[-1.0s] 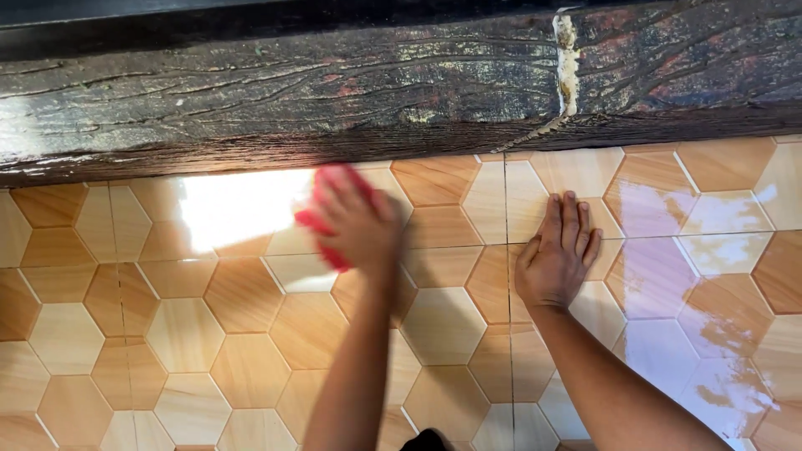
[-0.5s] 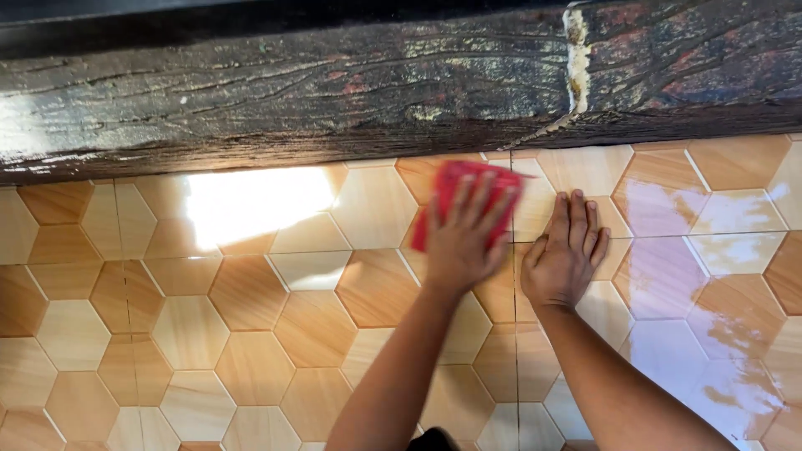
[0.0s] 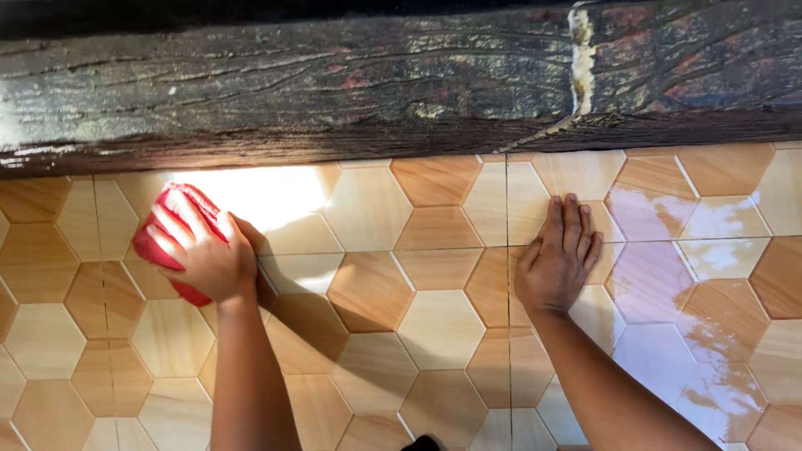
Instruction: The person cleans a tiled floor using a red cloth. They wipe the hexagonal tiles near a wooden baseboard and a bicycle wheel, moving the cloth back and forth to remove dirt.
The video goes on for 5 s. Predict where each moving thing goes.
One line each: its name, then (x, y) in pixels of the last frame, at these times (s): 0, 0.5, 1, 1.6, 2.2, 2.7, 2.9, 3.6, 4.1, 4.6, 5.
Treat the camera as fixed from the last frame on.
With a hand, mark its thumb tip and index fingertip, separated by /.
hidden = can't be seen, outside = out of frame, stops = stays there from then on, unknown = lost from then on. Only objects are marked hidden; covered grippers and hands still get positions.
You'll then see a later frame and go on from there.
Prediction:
red cloth: (183, 241) (475, 211) (355, 227) (286, 222) (488, 215) (248, 228) (253, 232) (493, 215) (246, 230) (372, 211) (494, 204)
left hand: (223, 211)/(179, 193) (524, 239)/(509, 185) (394, 240)/(383, 196) (326, 207)/(295, 178) (522, 242)/(529, 199) (285, 224)/(270, 194) (293, 220)/(271, 193) (529, 244)/(539, 202) (287, 212)/(263, 192) (424, 217)/(402, 169) (532, 233)/(544, 194)

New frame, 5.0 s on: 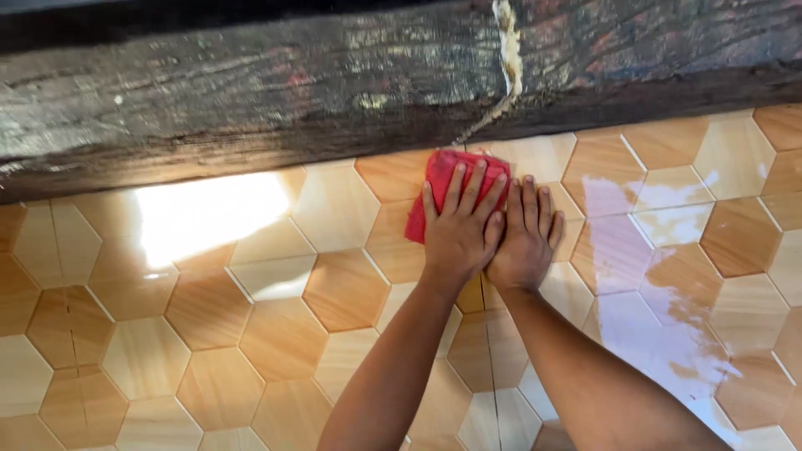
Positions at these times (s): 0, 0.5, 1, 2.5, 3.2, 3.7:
red cloth: (457, 195) (240, 225) (315, 218) (411, 213) (186, 251) (239, 241)
left hand: (496, 219)/(503, 181) (280, 221)/(269, 185) (361, 216)/(336, 178) (458, 229)/(442, 186) (230, 231)/(220, 229) (275, 229)/(249, 206)

